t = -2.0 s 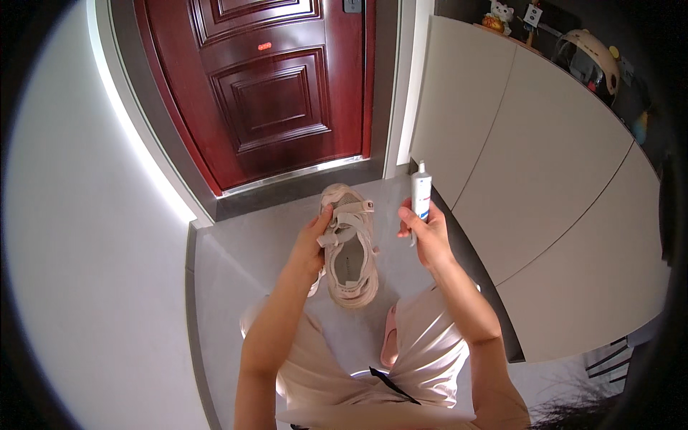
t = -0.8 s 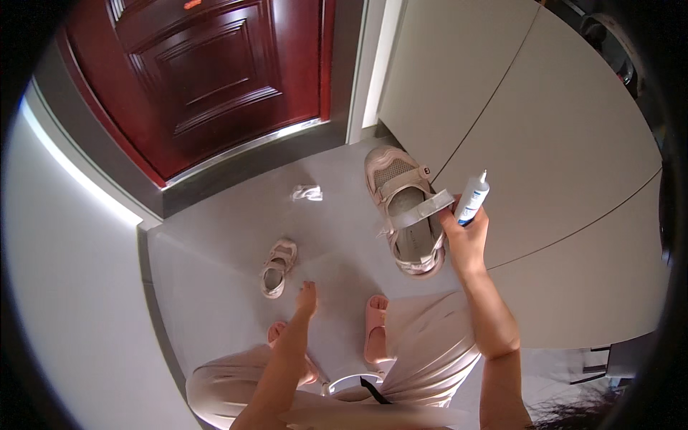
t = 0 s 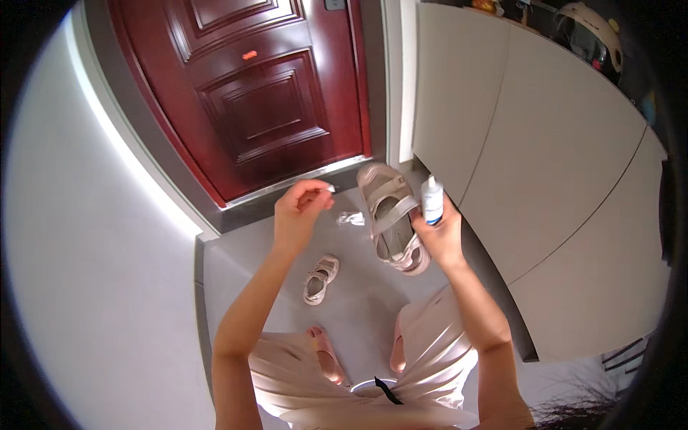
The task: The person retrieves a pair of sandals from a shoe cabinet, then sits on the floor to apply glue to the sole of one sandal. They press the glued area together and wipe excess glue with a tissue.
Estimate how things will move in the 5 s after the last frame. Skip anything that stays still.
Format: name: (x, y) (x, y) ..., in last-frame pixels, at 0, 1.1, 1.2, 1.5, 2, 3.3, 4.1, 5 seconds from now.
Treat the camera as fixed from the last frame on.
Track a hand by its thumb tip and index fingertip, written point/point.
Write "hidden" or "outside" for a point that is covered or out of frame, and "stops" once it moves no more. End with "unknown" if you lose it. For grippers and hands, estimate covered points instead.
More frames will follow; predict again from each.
beige strapped sandal: (392, 217) (376, 229) (377, 229) (378, 225) (376, 224) (379, 222) stops
white glue bottle: (432, 202) (390, 211) (391, 211) (391, 206) (390, 206) (394, 203) stops
small white glue cap: (331, 189) (346, 190) (347, 190) (347, 185) (344, 181) (348, 180) stops
left hand: (325, 196)/(326, 189) (337, 193)/(342, 184) (337, 193)/(342, 184) (338, 189)/(342, 177) (335, 185)/(339, 176) (340, 186)/(344, 172) stops
right hand: (414, 212)/(423, 206) (395, 221)/(400, 203) (396, 221)/(400, 203) (394, 218)/(401, 200) (394, 217)/(400, 199) (396, 213)/(401, 196) stops

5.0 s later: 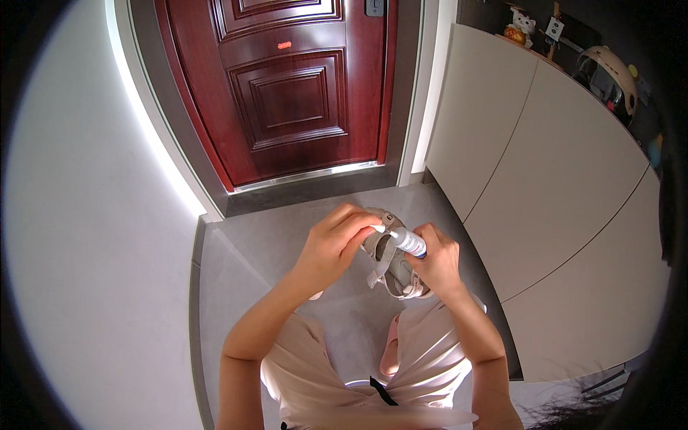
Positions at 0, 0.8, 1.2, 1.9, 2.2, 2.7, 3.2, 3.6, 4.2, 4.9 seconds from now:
beige strapped sandal: (394, 256) (394, 256) (395, 258) (393, 259) (394, 256) (394, 258) (399, 238) (412, 199) (405, 195) (428, 198)
white glue bottle: (409, 242) (408, 242) (407, 246) (403, 246) (402, 248) (403, 243) (434, 227) (499, 179) hidden hidden
small white glue cap: (380, 228) (381, 230) (388, 238) hidden hidden hidden (422, 206) (504, 148) hidden hidden
left hand: (370, 230)/(376, 222) (375, 232)/(379, 223) (385, 243)/(388, 233) (387, 240)/(380, 235) (384, 241)/(368, 242) (391, 231)/(374, 236) (385, 242)/(361, 242) (398, 220)/(391, 203) (390, 218)/(383, 189) (401, 228)/(400, 191)
right hand: (409, 249)/(418, 238) (408, 250)/(419, 238) (408, 252)/(417, 240) (408, 253)/(417, 241) (411, 251)/(418, 242) (409, 249)/(417, 237) (424, 237)/(438, 226) (464, 182)/(471, 177) unknown

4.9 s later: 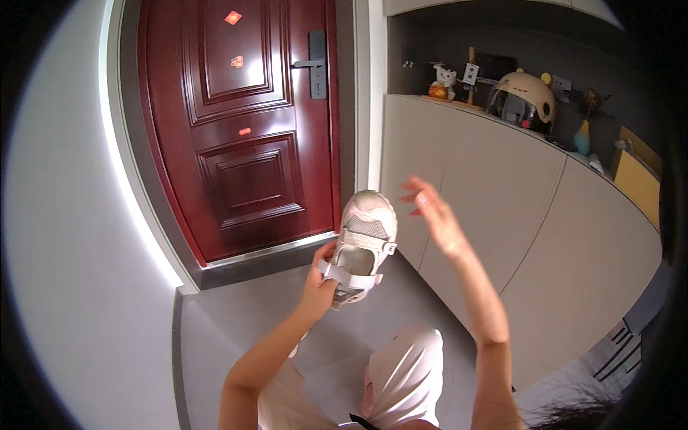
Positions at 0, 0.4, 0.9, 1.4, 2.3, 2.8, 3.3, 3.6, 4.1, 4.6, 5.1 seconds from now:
beige strapped sandal: (360, 247) (339, 249) (320, 250) (292, 243) (285, 251) (282, 253) stops
left hand: (342, 274)/(337, 244) (323, 278)/(317, 248) (300, 246)/(318, 246) (309, 251)/(310, 250) (313, 249)/(319, 241) (316, 253)/(320, 246) (316, 256)/(317, 249) (314, 251)/(317, 247) (310, 255)/(314, 252) stops
right hand: (420, 195)/(409, 178) (364, 245)/(344, 216) (332, 280)/(329, 213) (345, 237)/(337, 216) (343, 253)/(333, 234) (338, 264)/(335, 235) (334, 266)/(330, 238) (332, 265)/(326, 237) (329, 269)/(322, 246) (328, 273)/(321, 249) (335, 270)/(325, 247)

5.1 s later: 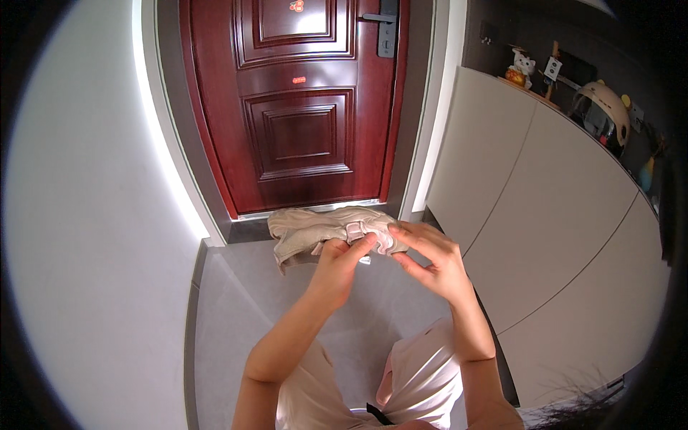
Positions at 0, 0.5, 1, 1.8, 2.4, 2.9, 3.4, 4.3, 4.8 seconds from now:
beige strapped sandal: (335, 229) (339, 230) (336, 228) (333, 226) (332, 229) (340, 227) (351, 227) (336, 227) (346, 229)
left hand: (372, 236)/(381, 233) (383, 252)/(384, 247) (384, 263)/(379, 252) (382, 258)/(375, 248) (377, 258)/(364, 262) (383, 260)/(381, 256) (383, 246)/(383, 241) (360, 224)/(364, 220) (347, 212)/(355, 206)
right hand: (398, 256)/(395, 228) (410, 245)/(406, 233) (403, 255)/(402, 239) (396, 252)/(395, 234) (394, 250)/(391, 241) (393, 256)/(395, 249) (396, 249)/(396, 242) (397, 261)/(400, 221) (391, 244)/(393, 204)

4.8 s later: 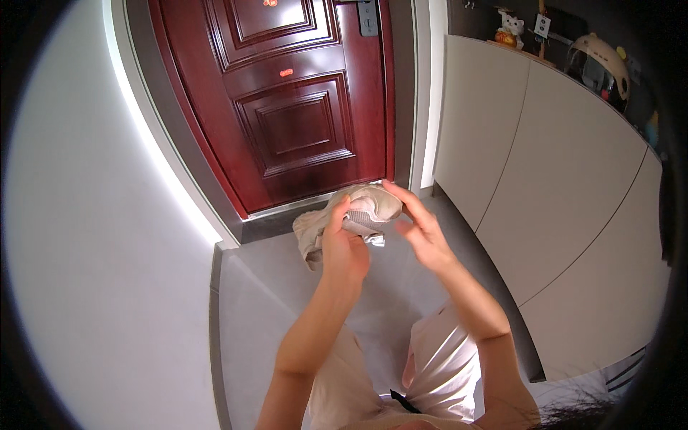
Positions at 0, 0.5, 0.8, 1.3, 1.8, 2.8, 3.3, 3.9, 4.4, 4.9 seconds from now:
left hand: (343, 197)/(352, 190) (381, 211)/(384, 201) (384, 214)/(386, 202) (386, 211)/(383, 202) (385, 210)/(392, 209) (369, 203)/(382, 201) (372, 207)/(377, 205) (368, 209)/(377, 207) (368, 212)/(374, 208) (372, 216)/(375, 209)
right hand: (393, 225)/(388, 183) (411, 209)/(399, 184) (407, 220)/(398, 185) (408, 220)/(397, 191) (413, 215)/(403, 188) (417, 229)/(402, 203) (409, 235)/(395, 210) (408, 233)/(394, 211) (407, 236)/(393, 214) (405, 234)/(397, 220)

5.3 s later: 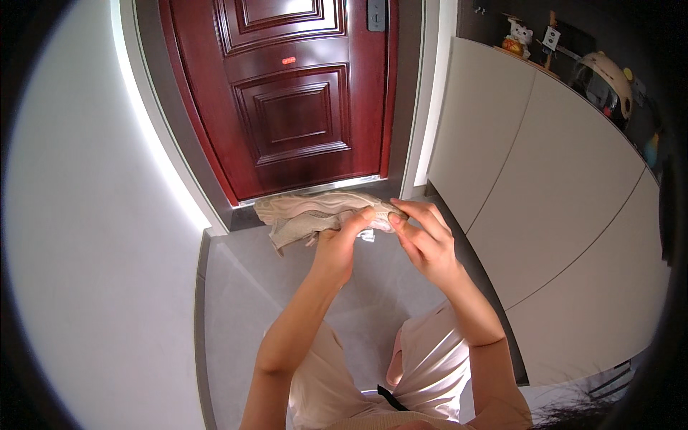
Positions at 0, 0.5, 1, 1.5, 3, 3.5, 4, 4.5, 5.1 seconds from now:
beige strapped sandal: (327, 213) (323, 213) (326, 215) (301, 210) (309, 191) (301, 220) (292, 220) (303, 218) (315, 226)
crumpled white tissue: (367, 235) (367, 235) (367, 235) (367, 235) (379, 158) (357, 206) (374, 223) (393, 196) (371, 201)
left hand: (365, 212)/(369, 204) (367, 214)/(369, 205) (362, 211)/(365, 204) (333, 200)/(337, 200) (350, 186)/(354, 179) (341, 209)/(351, 202) (328, 208)/(325, 199) (335, 215)/(332, 201) (351, 225)/(356, 207)
right hand: (397, 233)/(392, 218) (396, 230)/(397, 224) (394, 232)/(390, 218) (376, 219)/(365, 195) (396, 182)/(387, 164) (385, 218)/(374, 210) (391, 223)/(380, 217) (401, 197)/(410, 191) (375, 222)/(366, 202)

